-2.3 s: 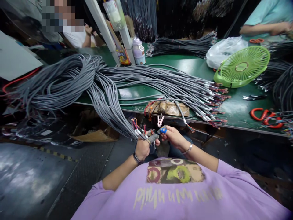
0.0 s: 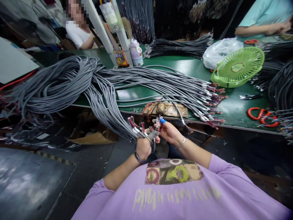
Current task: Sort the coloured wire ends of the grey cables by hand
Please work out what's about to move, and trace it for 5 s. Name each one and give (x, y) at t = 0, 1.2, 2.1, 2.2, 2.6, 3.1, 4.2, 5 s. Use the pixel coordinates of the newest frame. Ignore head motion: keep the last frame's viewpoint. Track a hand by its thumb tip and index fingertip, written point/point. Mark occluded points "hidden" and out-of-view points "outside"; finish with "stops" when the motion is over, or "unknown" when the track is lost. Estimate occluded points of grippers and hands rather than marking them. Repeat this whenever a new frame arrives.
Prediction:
bunch of grey cables with coloured wire ends: (108, 111) (109, 111) (105, 110) (106, 110) (106, 110) (105, 110) (106, 111) (104, 117)
left hand: (157, 130)/(157, 132) (156, 135)/(156, 138) (157, 133)/(155, 130) (158, 132)/(156, 130) (159, 134)/(158, 130) (156, 135)/(155, 133) (158, 135)/(156, 131) (158, 147)/(157, 139)
right hand: (161, 117)/(155, 122) (158, 132)/(160, 134) (162, 116)/(156, 123) (162, 115)/(155, 122) (163, 114)/(155, 121) (162, 116)/(156, 124) (166, 115)/(157, 122) (154, 147)/(151, 143)

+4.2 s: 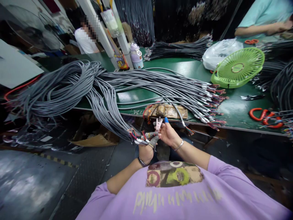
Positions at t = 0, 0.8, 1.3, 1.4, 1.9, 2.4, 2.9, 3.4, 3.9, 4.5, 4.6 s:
bunch of grey cables with coloured wire ends: (106, 114) (105, 120) (106, 126) (106, 127) (103, 123) (109, 125) (109, 116) stops
left hand: (159, 137)/(157, 133) (159, 149)/(157, 141) (163, 157)/(162, 143) (164, 158)/(163, 146) (112, 169)/(123, 160) (161, 148)/(162, 145) (160, 148)/(159, 154) (157, 140)/(158, 145) (157, 140)/(157, 146) (158, 143)/(158, 148) (157, 142)/(158, 148)
right hand: (166, 117)/(157, 125) (154, 150)/(152, 145) (158, 152)/(157, 150) (160, 152)/(161, 151) (177, 137)/(176, 137) (159, 149)/(161, 148) (156, 144)/(158, 142) (157, 138)/(159, 139) (157, 139)/(159, 138) (155, 139)/(156, 141) (155, 138)/(156, 141)

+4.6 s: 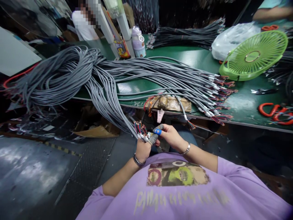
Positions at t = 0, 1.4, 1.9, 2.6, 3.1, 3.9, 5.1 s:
left hand: (158, 135)/(159, 141) (162, 128)/(161, 131) (161, 131)/(161, 136) (160, 127)/(161, 132) (162, 126)/(161, 133) (160, 126)/(160, 131) (158, 126)/(159, 130)
right hand: (156, 130)/(156, 133) (164, 107)/(155, 115) (162, 113)/(158, 117) (162, 111)/(158, 118) (164, 108)/(157, 115) (163, 108)/(158, 116) (162, 110)/(158, 116)

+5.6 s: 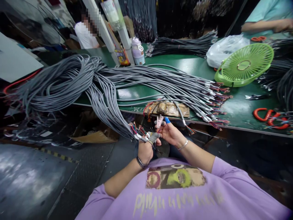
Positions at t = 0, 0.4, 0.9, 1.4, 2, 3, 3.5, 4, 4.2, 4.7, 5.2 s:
left hand: (157, 133)/(159, 139) (162, 140)/(161, 144) (157, 136)/(159, 142) (155, 134)/(157, 138) (159, 132)/(159, 137) (157, 131)/(157, 135) (157, 133)/(158, 138) (161, 141)/(161, 145) (158, 138)/(159, 145) (155, 135)/(156, 141) (156, 132)/(156, 136)
right hand: (165, 117)/(158, 124) (159, 136)/(159, 137) (159, 135)/(161, 137) (165, 119)/(161, 126) (162, 114)/(158, 120) (161, 118)/(158, 120) (164, 117)/(159, 124) (157, 136)/(158, 138) (157, 136)/(159, 137) (158, 135)/(160, 136) (160, 117)/(157, 125)

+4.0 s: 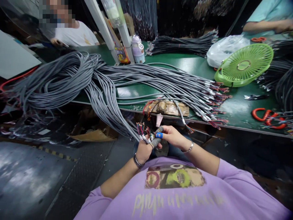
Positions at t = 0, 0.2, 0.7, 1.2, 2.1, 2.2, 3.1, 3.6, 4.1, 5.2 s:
left hand: (160, 139)/(161, 144) (157, 137)/(158, 144) (154, 134)/(156, 140) (155, 130)/(156, 134) (155, 132)/(156, 137) (153, 131)/(154, 136) (157, 130)/(157, 134) (155, 135)/(157, 140) stops
right hand: (157, 135)/(157, 137) (156, 134)/(158, 136) (157, 134)/(159, 134) (160, 116)/(157, 124) (166, 113)/(158, 121) (164, 113)/(157, 121) (162, 114)/(157, 120) (158, 130)/(154, 133) (156, 133)/(157, 135) (159, 129)/(158, 135)

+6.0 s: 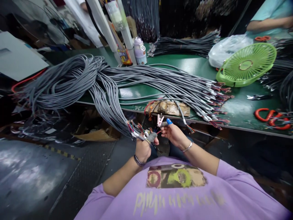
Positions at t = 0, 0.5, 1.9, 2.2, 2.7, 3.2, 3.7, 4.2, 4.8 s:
left hand: (156, 133)/(155, 137) (159, 130)/(158, 135) (157, 130)/(158, 135) (156, 131)/(157, 136) (157, 137)/(158, 138) (154, 140)/(155, 137) (158, 141)/(158, 143) (161, 141)/(159, 145) (158, 139)/(156, 141)
right hand: (165, 120)/(161, 127) (163, 112)/(157, 120) (163, 112)/(157, 119) (167, 114)/(159, 120) (160, 129)/(158, 130) (155, 138)/(158, 137) (157, 141)/(158, 139) (158, 137)/(158, 139) (156, 137)/(158, 137)

